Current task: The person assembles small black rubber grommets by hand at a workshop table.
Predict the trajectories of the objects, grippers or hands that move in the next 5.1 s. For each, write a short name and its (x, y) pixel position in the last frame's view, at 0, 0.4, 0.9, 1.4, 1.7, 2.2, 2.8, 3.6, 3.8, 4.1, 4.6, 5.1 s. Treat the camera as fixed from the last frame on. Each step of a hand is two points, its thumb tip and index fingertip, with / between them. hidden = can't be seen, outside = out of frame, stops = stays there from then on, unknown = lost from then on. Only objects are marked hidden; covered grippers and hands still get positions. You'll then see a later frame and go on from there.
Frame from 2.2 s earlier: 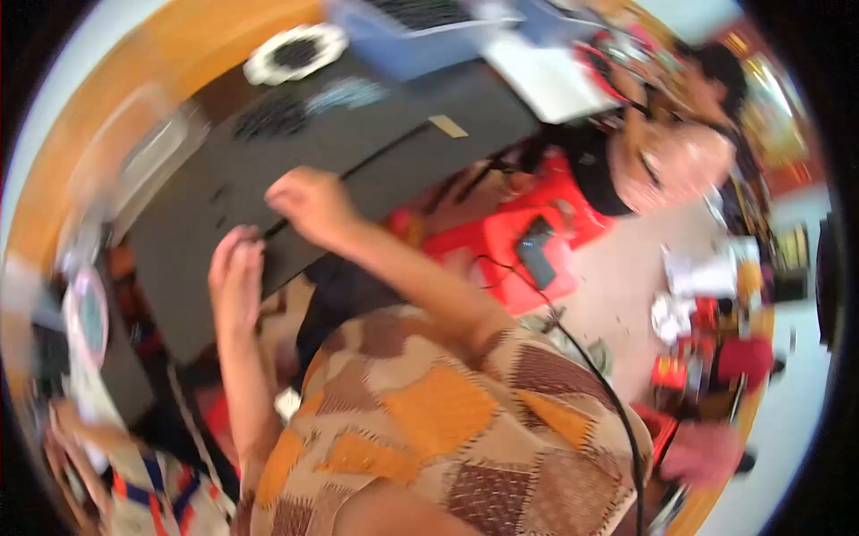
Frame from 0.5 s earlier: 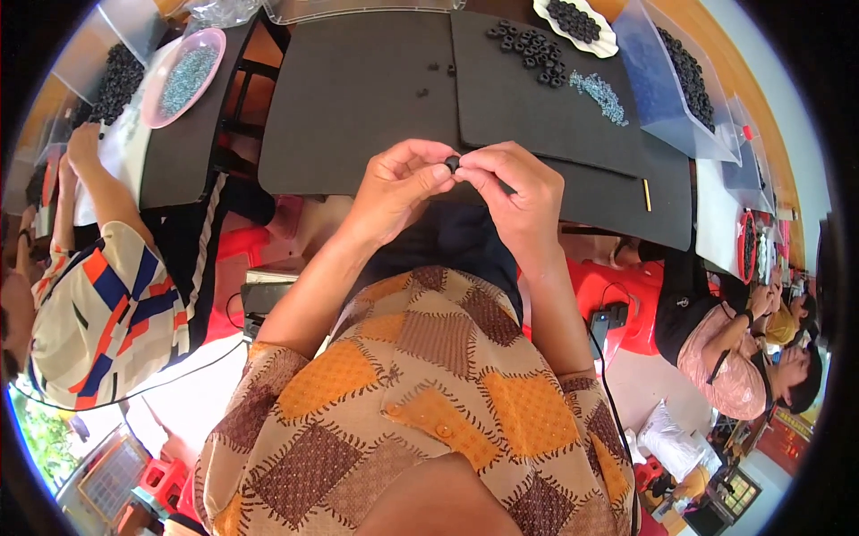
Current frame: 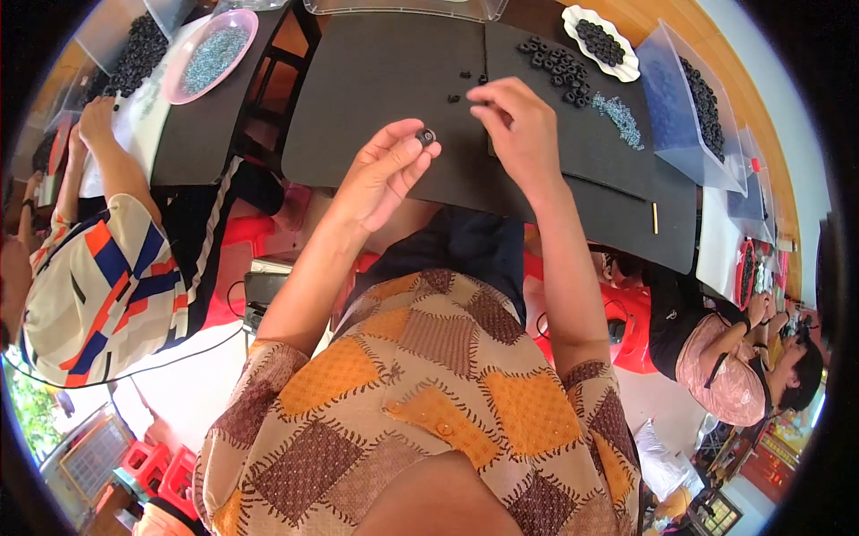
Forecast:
round black rubber grommet: (425, 137) (422, 137) (466, 154) (470, 164) (470, 168) (462, 184) (470, 205) (463, 176) (453, 156) hidden hidden hidden
small black plug insert: (454, 98) (459, 126) (486, 156) (482, 165) (479, 168) (470, 186) hidden hidden hidden hidden hidden hidden
left hand: (409, 145)/(417, 127) (409, 143)/(417, 123) (456, 164)/(463, 140) (465, 176)/(470, 152) (467, 179)/(473, 158) (461, 193)/(462, 170) (466, 215)/(469, 171) (462, 183)/(461, 151) (453, 165)/(452, 135) (464, 161)/(465, 135) (468, 167)/(455, 152) (463, 163)/(450, 154)
right hand: (471, 114)/(470, 103) (464, 120)/(460, 115) (493, 164)/(493, 152) (489, 173)/(494, 164) (486, 177)/(490, 168) (475, 194)/(483, 185) (477, 222)/(467, 192) (465, 190)/(462, 166) (465, 175)/(462, 153) (464, 160)/(469, 149) (463, 158)/(471, 157) (460, 154)/(470, 158)

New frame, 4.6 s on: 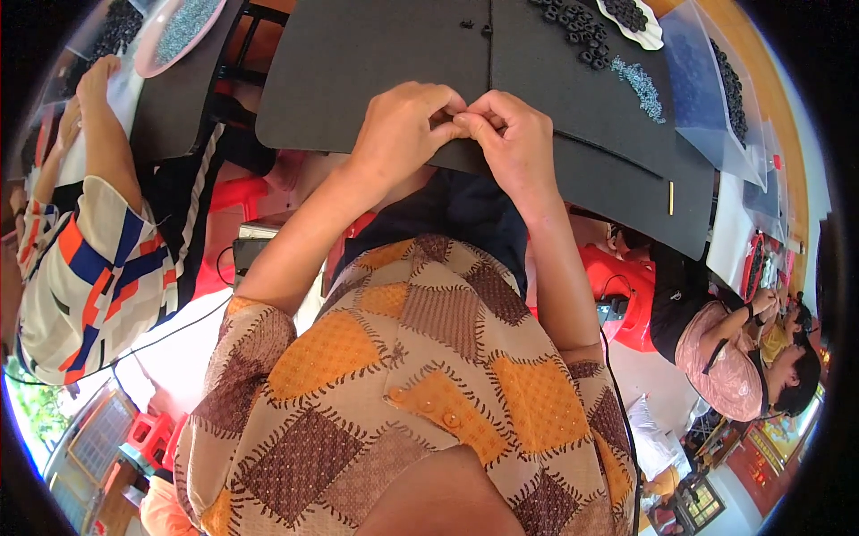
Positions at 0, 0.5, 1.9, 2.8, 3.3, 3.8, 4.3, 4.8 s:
round black rubber grommet: hidden hidden (482, 143) (476, 188) (477, 193) (482, 231) (451, 178) (457, 148)
left hand: (468, 128)/(453, 110) (463, 123)/(448, 113) (473, 136)/(482, 145) (466, 192)/(478, 191) (469, 197)/(484, 192) (471, 226)/(480, 216) (446, 181)/(443, 158) (449, 145)/(443, 120)
right hand: (462, 118)/(472, 116) (459, 113)/(471, 118) (475, 157)/(478, 126) (468, 204)/(468, 176) (467, 217)/(474, 179) (471, 236)/(483, 211) (457, 210)/(465, 177) (446, 185)/(463, 157)

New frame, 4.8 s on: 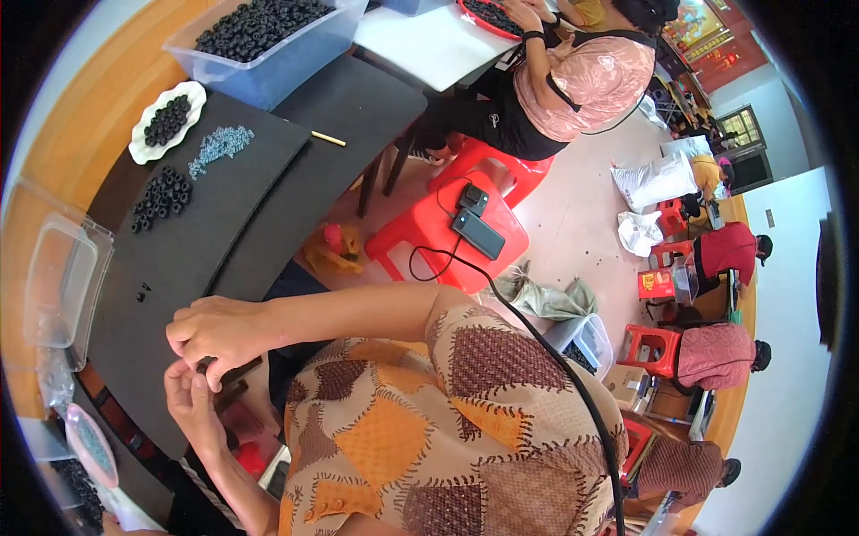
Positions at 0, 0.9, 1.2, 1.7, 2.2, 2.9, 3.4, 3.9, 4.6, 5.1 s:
round black rubber grommet: (201, 367) (194, 363) (202, 368) (199, 365) (201, 358) (204, 349) (202, 356) (208, 357) (213, 360) (223, 364)
small black plug insert: hidden hidden hidden hidden hidden (205, 342) (202, 348) (210, 351) (214, 357) (227, 366)
left hand: (196, 374)/(188, 360) (187, 370)/(187, 354) (199, 376)/(197, 362) (193, 370)/(191, 357) (204, 362)/(200, 340) (204, 357)/(202, 345) (203, 364)/(198, 350) (211, 365)/(205, 352) (212, 370)/(210, 355) (227, 372)/(217, 358)
right hand: (219, 389)/(204, 370) (194, 380)/(180, 362) (209, 390)/(189, 367) (209, 380)/(189, 367) (212, 366)/(202, 363) (213, 347)/(199, 344) (206, 348)/(192, 344) (212, 353)/(189, 345) (220, 355)/(207, 354) (233, 365)/(220, 361)

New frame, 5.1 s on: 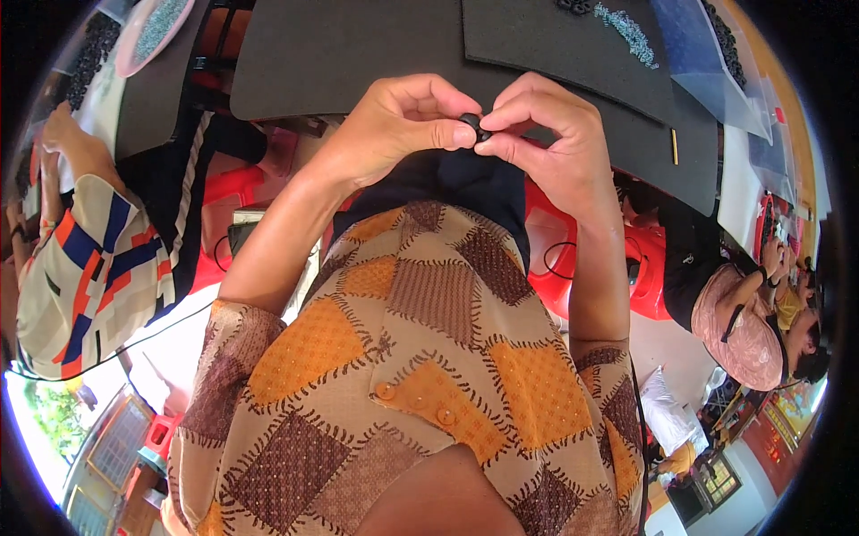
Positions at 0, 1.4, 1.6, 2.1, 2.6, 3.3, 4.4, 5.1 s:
round black rubber grommet: (470, 125) (471, 154) (472, 162) (471, 138) (472, 138) (482, 124) (449, 110) (454, 101)
left hand: (466, 135)/(469, 113) (484, 178)/(488, 115) (477, 182)/(487, 122) (471, 184)/(486, 108) (480, 185)/(487, 109) (466, 121)/(475, 73) (436, 120)/(444, 97) (444, 115)/(448, 93)
right hand: (485, 142)/(490, 125) (476, 187)/(472, 147) (472, 187)/(473, 154) (462, 159)/(472, 134) (464, 155)/(465, 130) (466, 147)/(468, 113) (461, 128)/(467, 111) (467, 109)/(469, 123)

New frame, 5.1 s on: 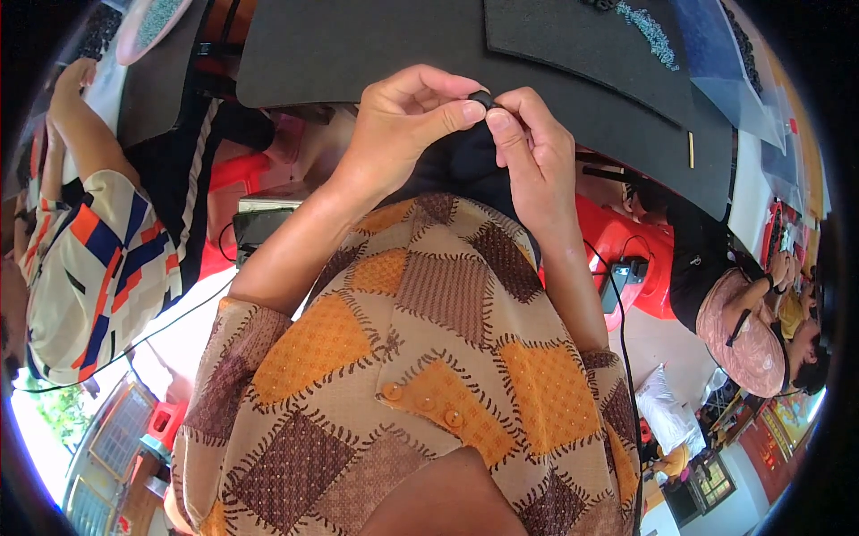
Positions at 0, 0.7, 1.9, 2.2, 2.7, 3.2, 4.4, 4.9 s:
round black rubber grommet: (481, 100) (486, 109) (492, 126) (502, 127) (514, 124) (513, 120) (507, 147) (500, 136)
left hand: (470, 115)/(474, 91) (476, 116)/(478, 94) (483, 130)/(482, 96) (490, 131)/(497, 98) (503, 126)/(510, 99) (499, 123)/(510, 102) (502, 154)/(504, 98) (496, 149)/(504, 87)
right hand: (494, 110)/(495, 124) (494, 119)/(506, 122) (483, 144)/(473, 107) (495, 146)/(487, 111) (512, 145)/(512, 113) (517, 143)/(526, 124) (497, 164)/(488, 129) (495, 149)/(484, 125)

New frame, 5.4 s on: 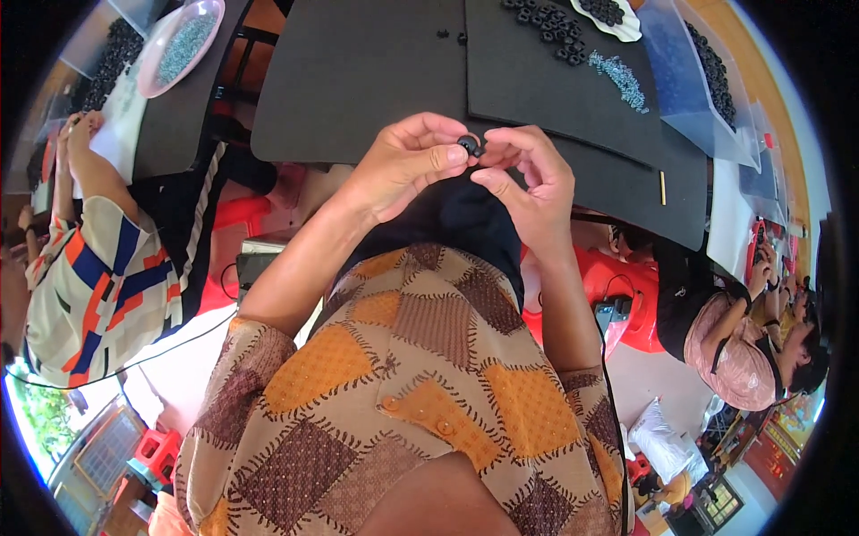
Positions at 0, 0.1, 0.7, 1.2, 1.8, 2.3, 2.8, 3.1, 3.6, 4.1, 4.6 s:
round black rubber grommet: (467, 145) (472, 150) (483, 142) (493, 129) (502, 130) (506, 139) (511, 140) hidden hidden hidden hidden
left hand: (453, 152)/(461, 130) (457, 154)/(464, 134) (469, 143)/(472, 129) (485, 141)/(488, 124) (498, 136)/(504, 124) (499, 146)/(506, 128) (501, 143)/(502, 130) (507, 139)/(506, 129) (505, 139)/(504, 125) (514, 140)/(511, 131) (511, 134)/(506, 120)
right hand: (477, 171)/(486, 143) (476, 168)/(485, 148) (489, 145)/(492, 149) (500, 136)/(503, 143) (508, 135)/(507, 140) (514, 135)/(509, 150) (513, 137)/(505, 158) (504, 138)/(495, 158) (525, 148)/(512, 164) (529, 146)/(518, 157) (533, 120)/(526, 139)

